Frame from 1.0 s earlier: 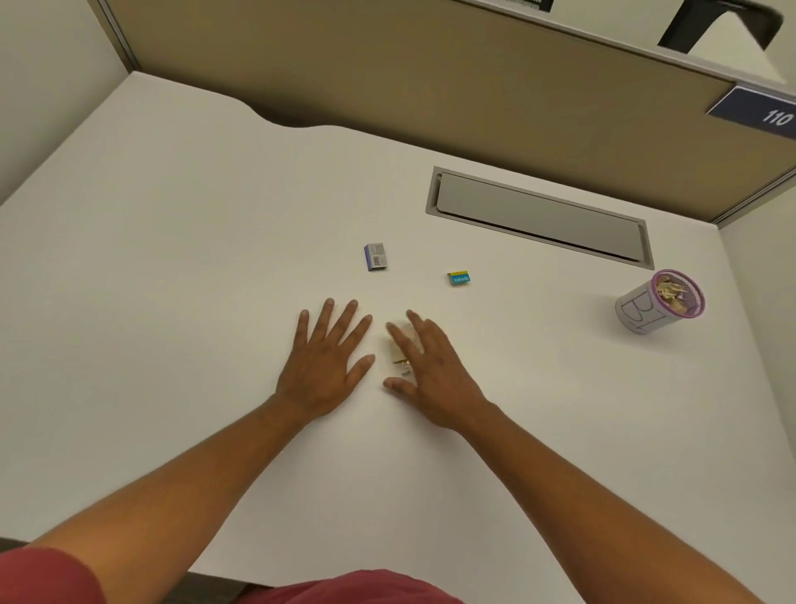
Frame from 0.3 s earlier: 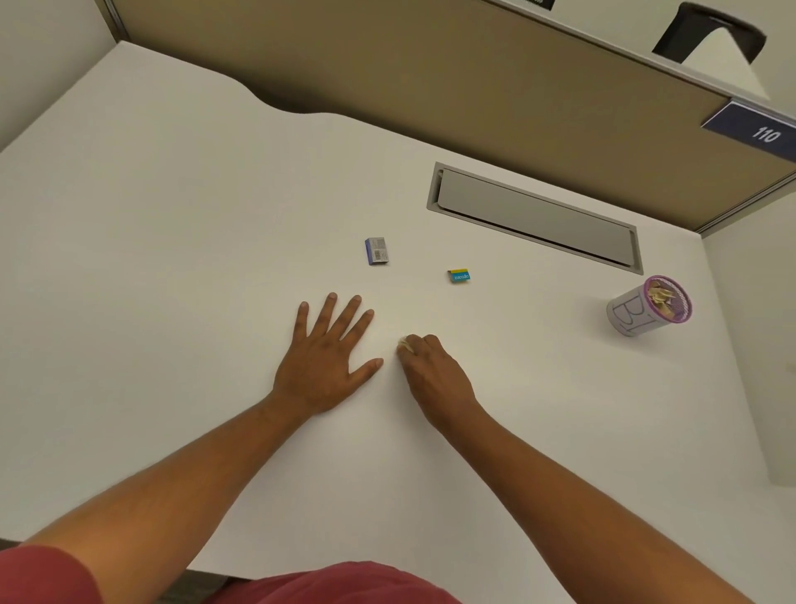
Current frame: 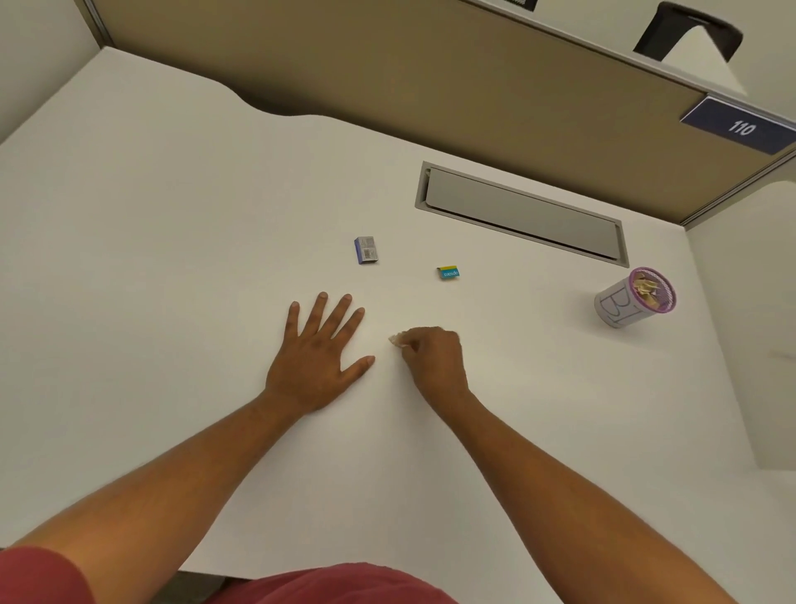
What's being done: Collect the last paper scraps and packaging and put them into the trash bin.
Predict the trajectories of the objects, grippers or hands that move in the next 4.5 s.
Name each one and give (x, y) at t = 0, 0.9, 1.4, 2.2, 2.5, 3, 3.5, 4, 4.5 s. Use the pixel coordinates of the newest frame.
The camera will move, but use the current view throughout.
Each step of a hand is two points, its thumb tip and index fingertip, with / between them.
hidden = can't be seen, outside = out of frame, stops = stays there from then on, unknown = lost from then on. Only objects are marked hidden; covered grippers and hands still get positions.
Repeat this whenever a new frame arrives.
bunch of beige paper scraps: (399, 341) (659, 285) (649, 280) (647, 286) stops
left hand: (367, 356)/(356, 308) (511, 411)/(516, 372) (510, 406)/(517, 369) (513, 407)/(517, 372) (508, 406)/(514, 364) (510, 408)/(517, 366) (510, 408)/(518, 369) (514, 409)/(523, 371) (401, 280)/(395, 259)
right hand: (407, 346)/(397, 348) (675, 288)/(666, 283) (654, 294)/(652, 280) (623, 270)/(619, 266) (416, 347)/(415, 331) (421, 333)/(406, 321) (669, 286)/(665, 282) (645, 286)/(641, 286) (505, 280)/(505, 270)

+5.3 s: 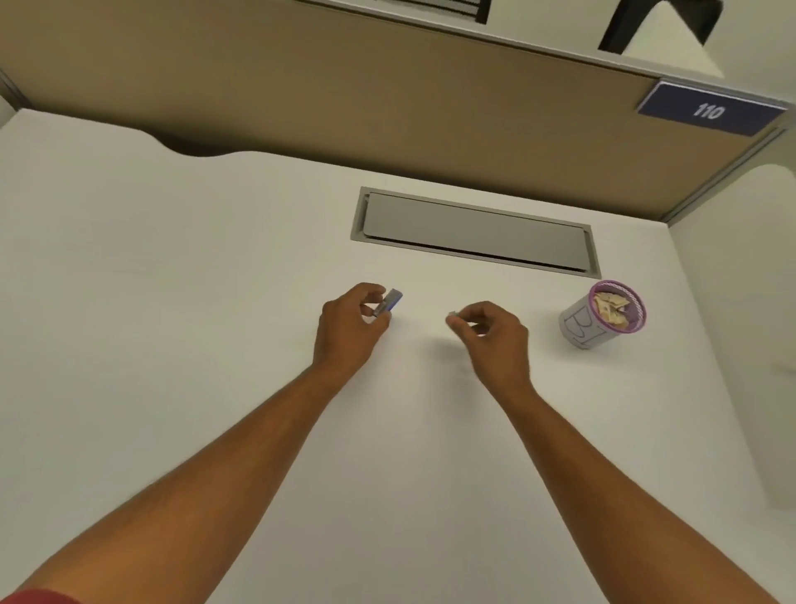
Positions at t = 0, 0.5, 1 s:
small grey and blue box: (388, 303) (552, 309) (620, 290)
small teal and yellow packet: (532, 307) (642, 304) (629, 315)
left hand: (387, 314)/(383, 294) (546, 321)/(548, 313) (622, 297)/(615, 284)
right hand: (451, 317)/(458, 321) (622, 309)/(622, 304) (646, 297)/(641, 300)

